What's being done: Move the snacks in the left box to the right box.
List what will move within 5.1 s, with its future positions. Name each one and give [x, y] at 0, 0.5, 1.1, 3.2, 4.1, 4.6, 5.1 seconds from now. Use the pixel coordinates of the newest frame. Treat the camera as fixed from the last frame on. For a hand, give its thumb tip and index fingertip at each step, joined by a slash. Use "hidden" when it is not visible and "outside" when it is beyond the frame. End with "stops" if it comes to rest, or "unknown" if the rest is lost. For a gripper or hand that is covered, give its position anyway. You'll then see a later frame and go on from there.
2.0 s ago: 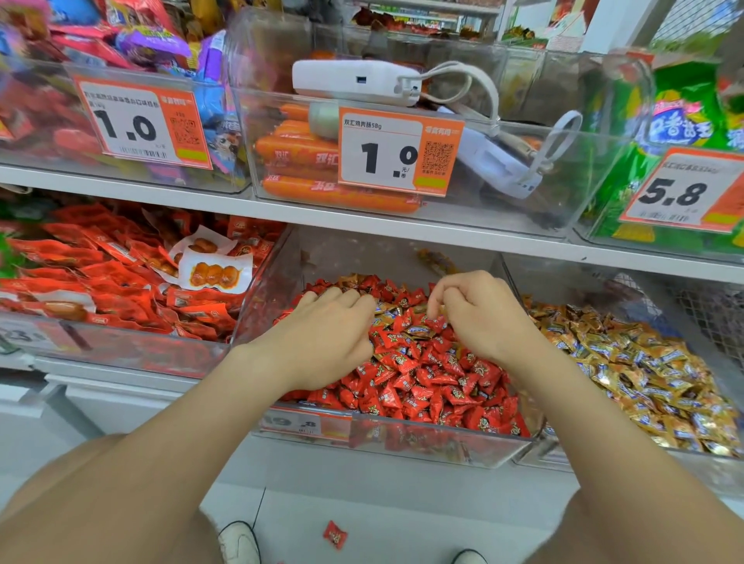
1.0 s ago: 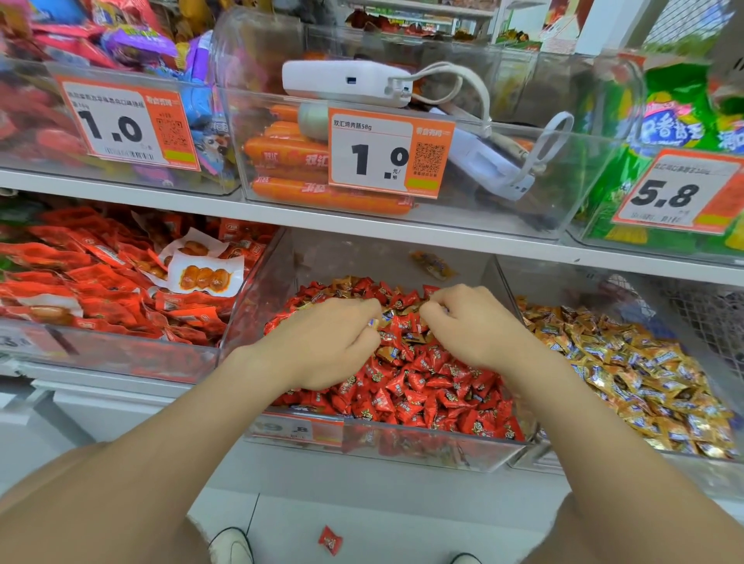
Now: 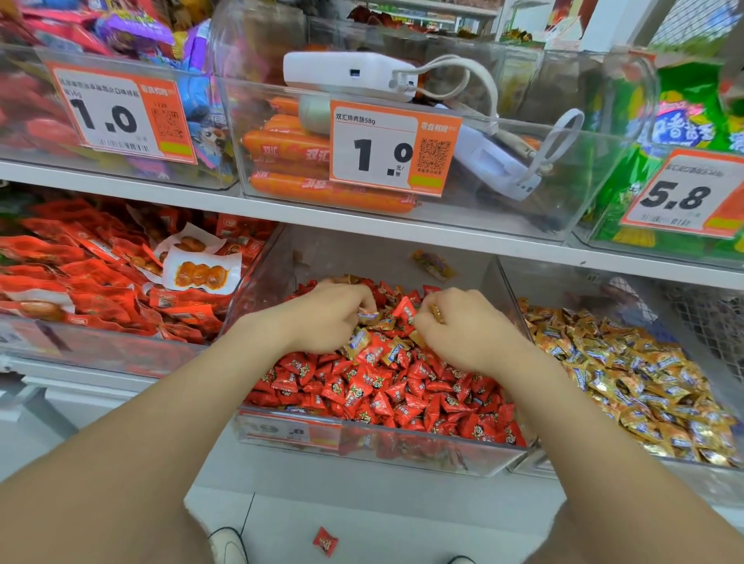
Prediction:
handful of gold-wrapped candies: [436, 314] [430, 300] [415, 321] [379, 324] [400, 300] [371, 326] [358, 332]
handful of gold-wrapped candies: [364, 315] [337, 292] hidden hidden [314, 320] hidden hidden
left hand: [349, 313]/[370, 310] [333, 284]/[331, 301] [291, 337]/[296, 337] [319, 338]/[290, 353] [306, 321]/[301, 332] [284, 324]/[290, 326] [287, 327]/[283, 335]
right hand: [421, 316]/[434, 337] [399, 297]/[421, 323] [385, 324]/[393, 332] [360, 323]/[389, 340] [389, 307]/[374, 298] [346, 327]/[335, 334] [343, 351]/[371, 349]

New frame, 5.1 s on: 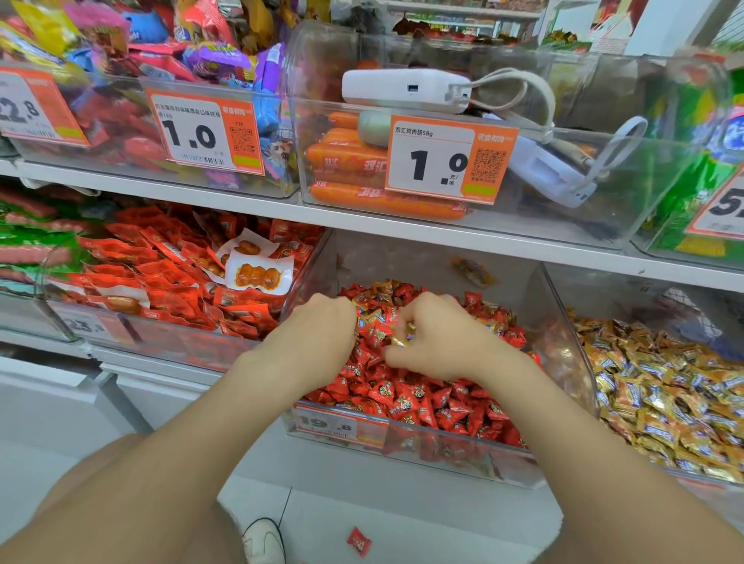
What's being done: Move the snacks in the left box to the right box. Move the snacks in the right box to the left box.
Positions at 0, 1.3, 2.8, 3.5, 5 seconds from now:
handful of gold-wrapped candies: [402, 335] [438, 317] [430, 298] [609, 334] hidden
left hand: [334, 327]/[332, 335] [354, 317]/[352, 314] [360, 323]/[368, 314] [483, 334]/[470, 335] [408, 345]/[350, 304]
right hand: [388, 353]/[415, 352] [421, 321]/[424, 328] [408, 300]/[420, 302] [573, 334]/[580, 336] [467, 331]/[484, 323]

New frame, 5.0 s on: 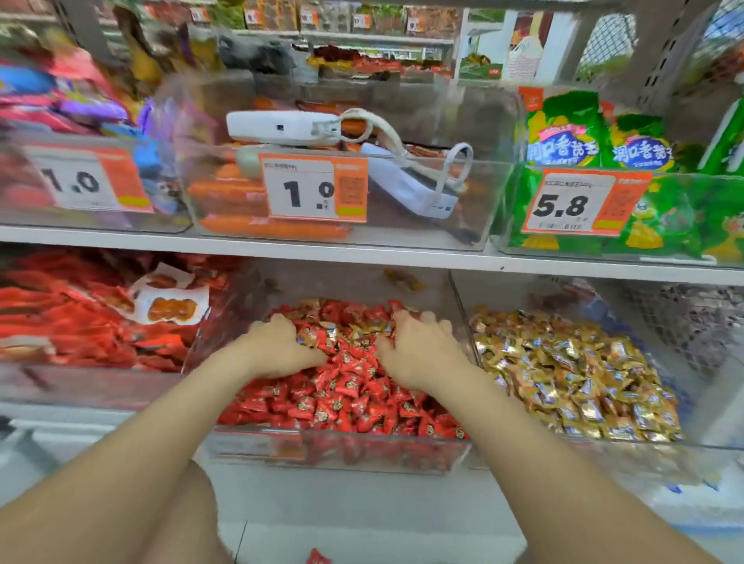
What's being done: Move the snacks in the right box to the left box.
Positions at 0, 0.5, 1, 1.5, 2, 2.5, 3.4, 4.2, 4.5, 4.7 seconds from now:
scoop of red and gold candies: [349, 331] [329, 318] [333, 337] [332, 371] hidden hidden hidden hidden hidden hidden
handful of gold-wrapped candies: hidden hidden hidden hidden hidden [391, 352] [388, 354] [354, 381] [370, 372] [375, 344]
handful of gold-wrapped candies: hidden hidden hidden hidden hidden [350, 361] [315, 364] [295, 370] [288, 372] [287, 367]
left hand: [328, 357]/[274, 325] [328, 377]/[316, 348] [315, 389]/[321, 318] [322, 384]/[319, 333] [356, 403]/[349, 375] [341, 369]/[342, 381] [322, 372]/[320, 362] [296, 386]/[314, 358] [296, 386]/[299, 372] [301, 359]/[286, 359]
right hand: [380, 337]/[400, 328] [333, 353]/[351, 342] [348, 379]/[334, 310] [352, 370]/[337, 330] [392, 379]/[359, 345] [387, 327]/[398, 343] [363, 317]/[375, 346] [343, 399]/[345, 358] [356, 386]/[363, 374] [360, 353]/[364, 344]

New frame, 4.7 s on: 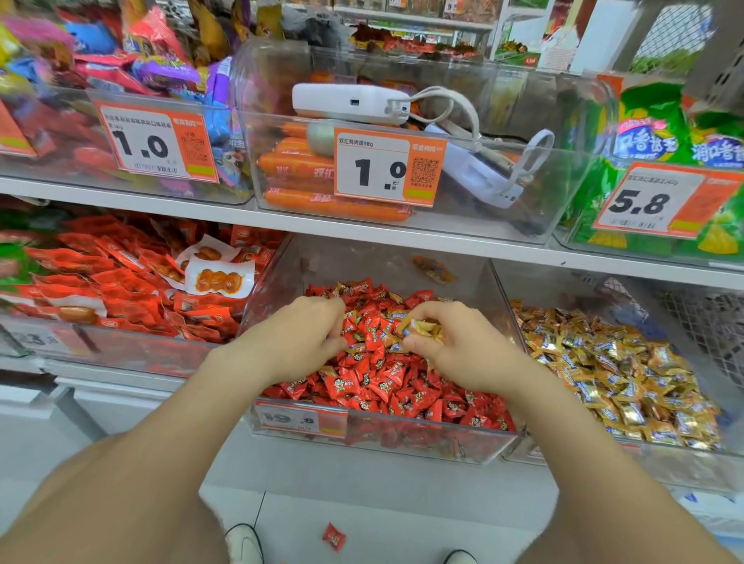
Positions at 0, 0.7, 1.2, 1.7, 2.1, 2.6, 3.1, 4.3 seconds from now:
handful of gold-wrapped candies: [421, 330] [432, 325] [417, 314] [407, 342] [414, 325] [415, 331] [406, 335] [403, 328]
handful of gold-wrapped candies: [329, 346] [328, 327] [327, 313] hidden hidden hidden hidden [328, 353]
left hand: [345, 340]/[332, 339] [366, 346]/[362, 346] [314, 299]/[327, 297] [333, 310]/[344, 295] [334, 305]/[330, 309] [323, 347]/[329, 337] [328, 354]/[333, 344] [341, 362]/[330, 366]
right hand: [406, 338]/[409, 330] [427, 322]/[420, 330] [400, 314]/[391, 319] [398, 360]/[384, 341] [403, 317]/[420, 335] [401, 328]/[408, 333] [382, 335]/[382, 346] [391, 332]/[402, 339]

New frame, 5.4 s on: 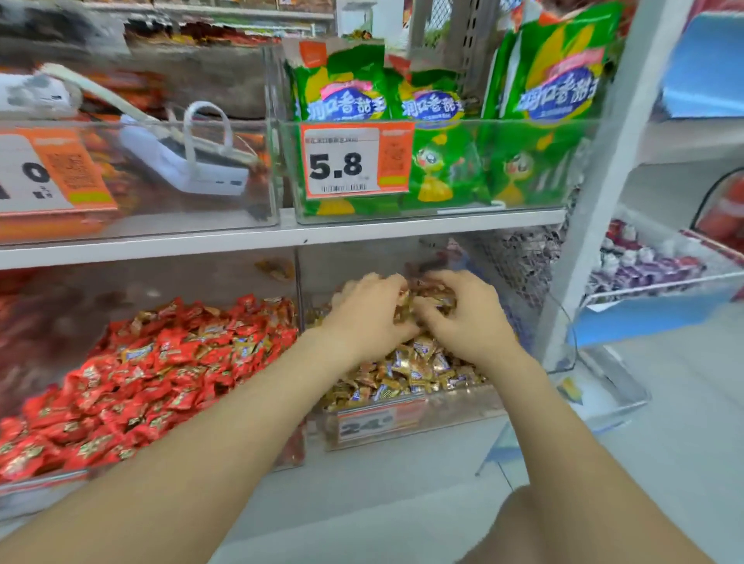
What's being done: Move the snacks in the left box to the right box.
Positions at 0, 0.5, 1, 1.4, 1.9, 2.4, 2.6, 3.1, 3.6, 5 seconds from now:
scoop of red and gold candies: hidden hidden [174, 412] [169, 403] [155, 335] [142, 342] hidden hidden hidden hidden
scoop of red and gold candies: hidden hidden hidden hidden hidden hidden [154, 409] [158, 395] [149, 318] [149, 314]
left hand: [419, 326]/[404, 293] [222, 350]/[195, 354] [127, 449]/[62, 449] [138, 458]/[112, 433] [147, 328]/[110, 317] [103, 432]/[48, 404] [121, 442]/[43, 447] [132, 462]/[125, 417] [146, 359]/[136, 330] [106, 444]/[103, 387]
right hand: [417, 299]/[424, 281] [288, 344]/[265, 335] [229, 419]/[252, 410] [181, 441]/[229, 357] [156, 328]/[178, 315] [222, 362]/[204, 329] [230, 392]/[229, 391] [184, 436]/[209, 360] [177, 348]/[176, 314] [214, 354]/[221, 347]

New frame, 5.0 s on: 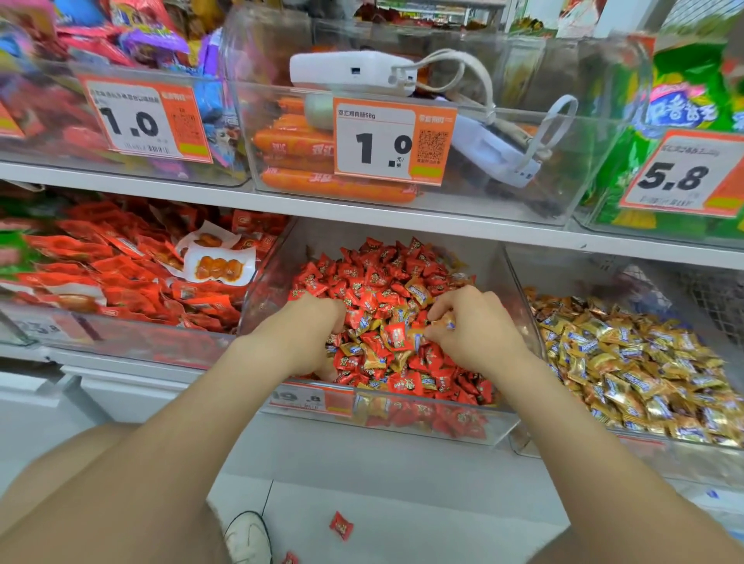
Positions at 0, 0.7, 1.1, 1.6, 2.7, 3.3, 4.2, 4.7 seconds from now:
few gold-wrapped candies: [443, 322] [415, 321] [417, 330] [421, 322] [412, 309] [389, 336] [420, 319] hidden
few gold-wrapped candies: hidden [345, 329] [366, 324] [355, 336] hidden hidden hidden hidden
left hand: [331, 381]/[333, 332] [347, 333]/[336, 333] [360, 321]/[352, 337] [332, 334]/[358, 328] [371, 356]/[365, 332] [340, 307]/[334, 297] [346, 329]/[322, 311] [335, 345]/[324, 322]
right hand: [425, 330]/[432, 325] [421, 324]/[434, 326] [411, 323]/[395, 334] [414, 332]/[437, 347] [404, 310]/[437, 339] [361, 342]/[381, 338] [400, 315]/[396, 332] [429, 391]/[425, 366]

